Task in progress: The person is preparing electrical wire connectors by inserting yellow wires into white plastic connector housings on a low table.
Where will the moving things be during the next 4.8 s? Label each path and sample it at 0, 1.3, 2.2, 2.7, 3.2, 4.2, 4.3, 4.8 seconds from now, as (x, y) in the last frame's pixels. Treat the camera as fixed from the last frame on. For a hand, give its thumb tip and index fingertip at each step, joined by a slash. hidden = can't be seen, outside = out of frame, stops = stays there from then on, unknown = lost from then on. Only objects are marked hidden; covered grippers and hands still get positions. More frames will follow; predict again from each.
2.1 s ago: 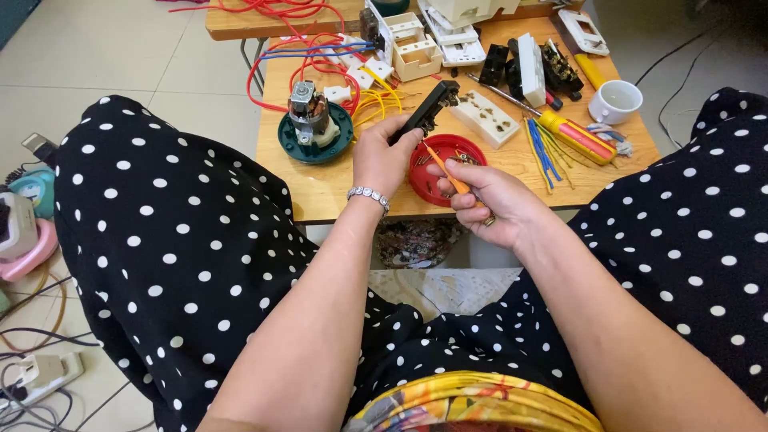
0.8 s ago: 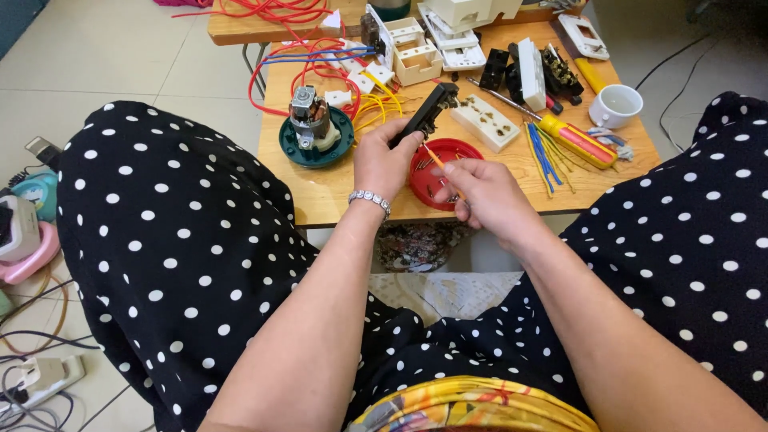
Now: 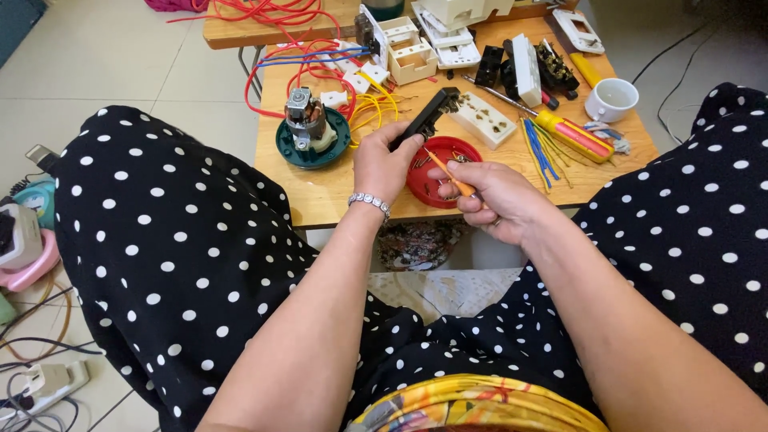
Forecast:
small orange screwdriver: (449, 175) (450, 162) (488, 145) (498, 138) (530, 141) (523, 131) (513, 132) (504, 130)
black switch base with metal contacts: (427, 116) (402, 113) (430, 121) (440, 118) (479, 120) (495, 95) stops
left hand: (420, 141)/(416, 127) (378, 114)/(391, 123) (433, 135)/(425, 127) (438, 135)/(428, 134) (475, 182)/(438, 118) (464, 207)/(445, 123) stops
right hand: (450, 164)/(441, 174) (444, 165)/(444, 170) (463, 140)/(469, 151) (473, 134)/(479, 140) (507, 131)/(517, 142) (505, 137)/(503, 132) (493, 145)/(490, 143) (489, 139)/(489, 131)

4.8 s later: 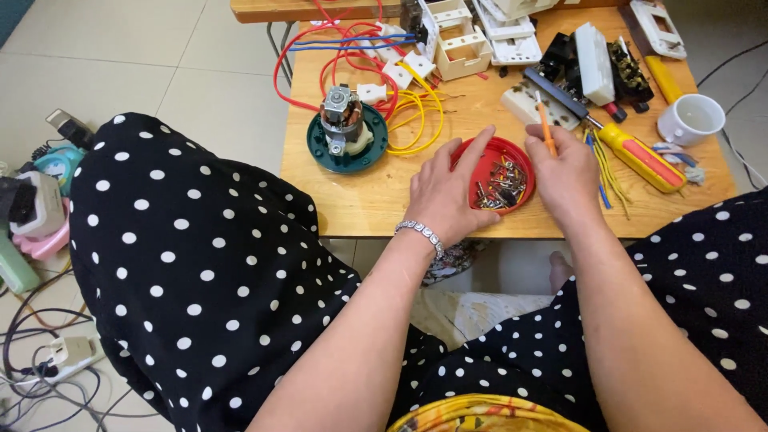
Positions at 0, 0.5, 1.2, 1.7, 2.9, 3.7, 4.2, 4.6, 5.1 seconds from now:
small orange screwdriver: (548, 136) (553, 138) (546, 145) (531, 143) (519, 139) (543, 134) (523, 132) (509, 138) (542, 116)
yellow wires with white plugs: (414, 114) (414, 114) (416, 117) (426, 118) (490, 137) (438, 110) (476, 114) (481, 123) (496, 122)
left hand: (499, 220)/(489, 127) (494, 165)/(468, 122) (423, 142)/(414, 136) (439, 149)/(420, 118) (496, 156)/(486, 153) (407, 99)/(418, 103) (440, 86)/(455, 87) (439, 87)/(458, 89) (417, 82)/(421, 72)
right hand: (531, 144)/(530, 134) (531, 147)/(529, 145) (527, 154)/(526, 148) (510, 153)/(506, 144) (495, 148)/(491, 136) (512, 148)/(515, 134) (492, 146)/(503, 107) (483, 152)/(484, 139) (515, 127)/(510, 123)

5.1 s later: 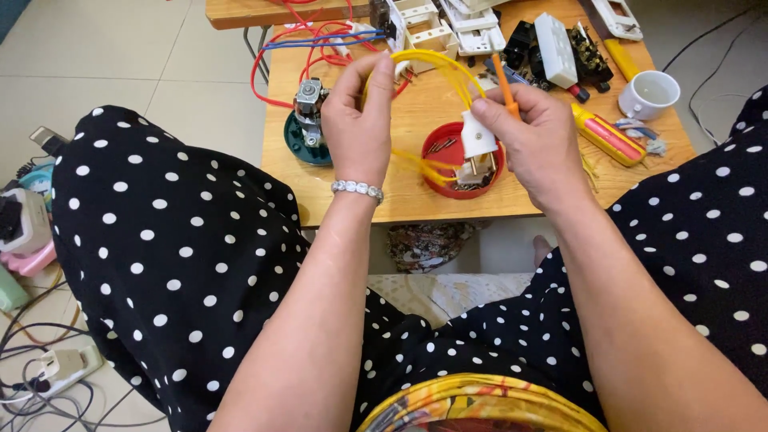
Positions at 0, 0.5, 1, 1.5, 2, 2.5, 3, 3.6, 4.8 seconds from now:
small orange screwdriver: (508, 96) (530, 91) (533, 92) (547, 93) (522, 102) (509, 113) (511, 110) (522, 111) (497, 128)
yellow wires with white plugs: (454, 96) (476, 120) (478, 120) (480, 118) (459, 115) (459, 124) (455, 119) (454, 134) (414, 112)
left hand: (385, 68)/(389, 60) (449, 115)/(454, 119) (456, 123)/(471, 142) (427, 141)/(424, 150) (407, 149)/(390, 125) (447, 114)/(450, 136) (462, 138)/(447, 123) (483, 182)/(451, 153) (417, 125)/(409, 127)
right hand: (482, 108)/(478, 105) (499, 94)/(499, 107) (512, 88)/(505, 106) (528, 86)/(519, 101) (501, 101)/(497, 117) (480, 110)/(485, 125) (485, 111)/(480, 120) (496, 108)/(495, 104) (479, 140)/(484, 140)

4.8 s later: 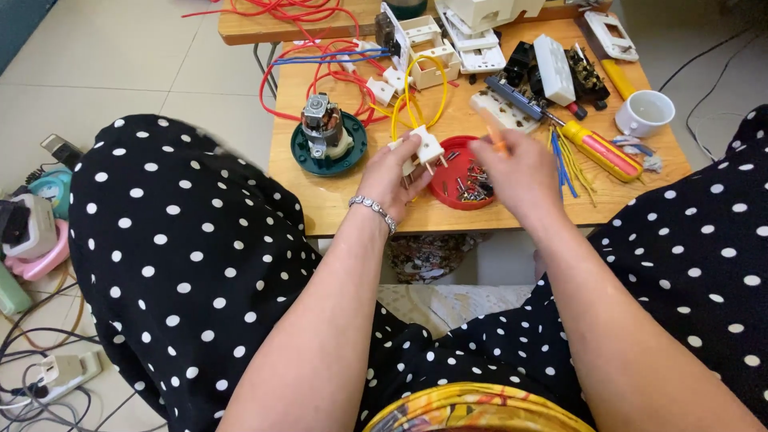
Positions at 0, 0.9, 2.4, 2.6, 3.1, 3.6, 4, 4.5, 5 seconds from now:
small orange screwdriver: (496, 137) (458, 147) (482, 133) (487, 137) (516, 151) (479, 161) (466, 169) (472, 166) (458, 161)
yellow wires with white plugs: (415, 120) (400, 129) (410, 123) (407, 119) (399, 118) stops
left hand: (418, 133)/(410, 135) (395, 144)/(374, 134) (441, 156)/(443, 137) (441, 157)/(439, 141) (426, 150)/(424, 131) (422, 150)/(421, 128) (422, 152)/(422, 128) (421, 151)/(421, 130) (423, 152)/(421, 134)
right hand: (478, 149)/(483, 149) (441, 167)/(443, 163) (457, 152)/(461, 132) (470, 155)/(470, 141) (509, 167)/(509, 155) (491, 176)/(483, 160) (479, 183)/(468, 169) (487, 179)/(477, 169) (470, 170)/(465, 163)

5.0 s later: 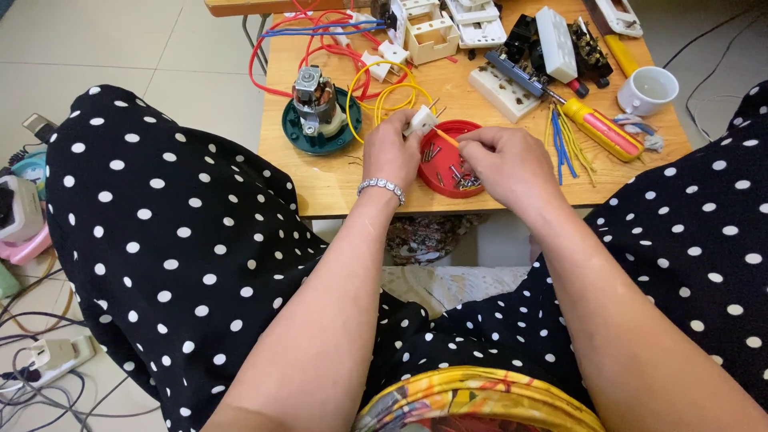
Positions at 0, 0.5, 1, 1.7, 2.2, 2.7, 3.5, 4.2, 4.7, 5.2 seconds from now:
small orange screwdriver: (455, 143) (445, 136) (447, 135) (457, 151) (460, 154) (457, 150) (467, 159) (462, 154) (472, 154) (471, 153)
left hand: (419, 135)/(417, 117) (418, 117)/(409, 112) (423, 123)/(417, 112) (419, 124)/(413, 104) (426, 130)/(425, 113) (430, 136)/(429, 118) (431, 137)/(430, 118) (434, 141)/(431, 124) stops
right hand: (467, 152)/(461, 146) (457, 143)/(449, 137) (459, 141)/(451, 140) (456, 135)/(453, 147) (461, 143)/(456, 150) (464, 150)/(456, 150) (464, 145)/(467, 158) (466, 164)/(461, 151) (479, 170)/(473, 151) (484, 165)/(477, 153)

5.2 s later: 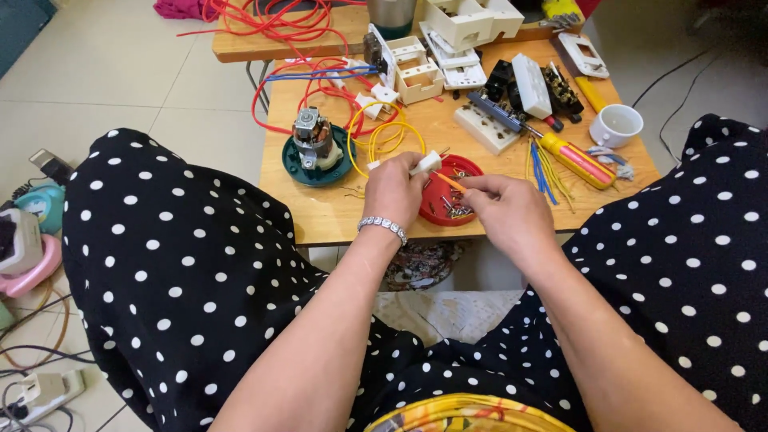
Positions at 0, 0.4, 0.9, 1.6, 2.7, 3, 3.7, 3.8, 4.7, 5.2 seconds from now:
small orange screwdriver: (460, 187) (456, 192) (458, 194) (472, 197) (464, 195) (468, 199) (468, 198) (472, 197) (470, 195) (466, 188)
left hand: (423, 179)/(422, 162) (424, 179)/(424, 162) (426, 181)/(423, 164) (435, 184)/(429, 170) (432, 185)/(433, 168) (431, 194)/(436, 176) (434, 189)/(433, 171) (432, 189)/(433, 173) (431, 187)/(427, 173) (431, 181)/(424, 168)
right hand: (472, 198)/(465, 187) (464, 202)/(457, 205) (468, 209)/(460, 191) (475, 210)/(465, 190) (474, 208)/(465, 199) (473, 215)/(469, 196) (475, 212)/(467, 191) (477, 212)/(471, 190) (474, 208)/(469, 190) (476, 202)/(465, 186)

